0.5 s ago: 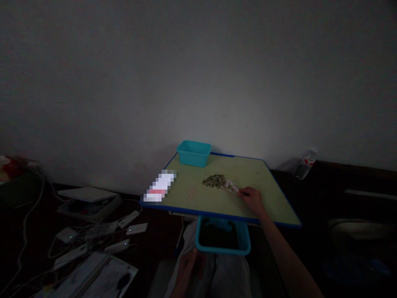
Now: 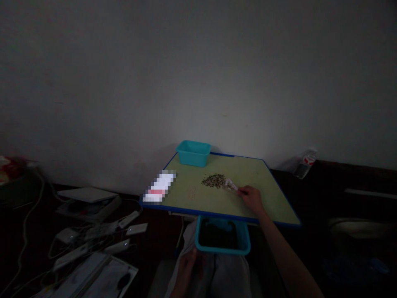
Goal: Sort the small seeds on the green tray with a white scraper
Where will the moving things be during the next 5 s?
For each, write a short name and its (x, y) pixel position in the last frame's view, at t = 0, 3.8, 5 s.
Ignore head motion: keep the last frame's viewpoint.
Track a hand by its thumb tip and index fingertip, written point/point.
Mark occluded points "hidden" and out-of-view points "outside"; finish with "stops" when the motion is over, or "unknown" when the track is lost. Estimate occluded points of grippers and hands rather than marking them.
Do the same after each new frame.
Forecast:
small white scraper: (231, 186) (223, 186) (236, 203)
right hand: (239, 191)/(237, 190) (231, 193)/(228, 193) (250, 208)/(242, 207)

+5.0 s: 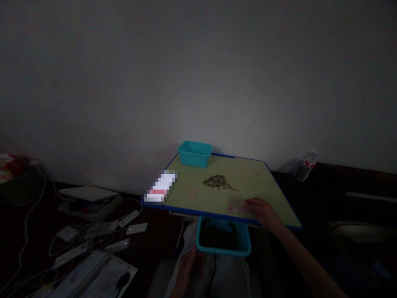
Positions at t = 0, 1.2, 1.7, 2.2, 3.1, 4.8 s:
small white scraper: (237, 204) (218, 185) (232, 178) (224, 181) stops
right hand: (251, 209)/(243, 209) (224, 187)/(221, 186) (238, 183)/(237, 183) (231, 186)/(229, 185) stops

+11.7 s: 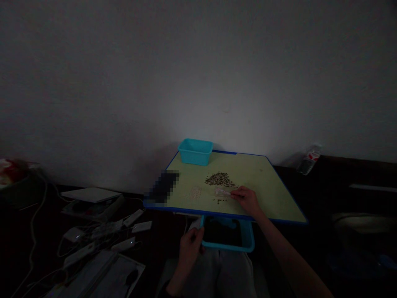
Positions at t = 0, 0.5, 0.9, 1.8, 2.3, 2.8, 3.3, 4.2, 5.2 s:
small white scraper: (223, 191) (221, 198) (220, 206) (222, 203) (243, 180) (233, 168) (227, 170) (226, 174) (223, 180)
right hand: (232, 195)/(229, 194) (231, 201)/(227, 201) (230, 209)/(227, 209) (231, 208)/(229, 208) (248, 188)/(247, 188) (239, 173)/(237, 172) (234, 175)/(232, 173) (233, 179)/(232, 178) (231, 186)/(228, 185)

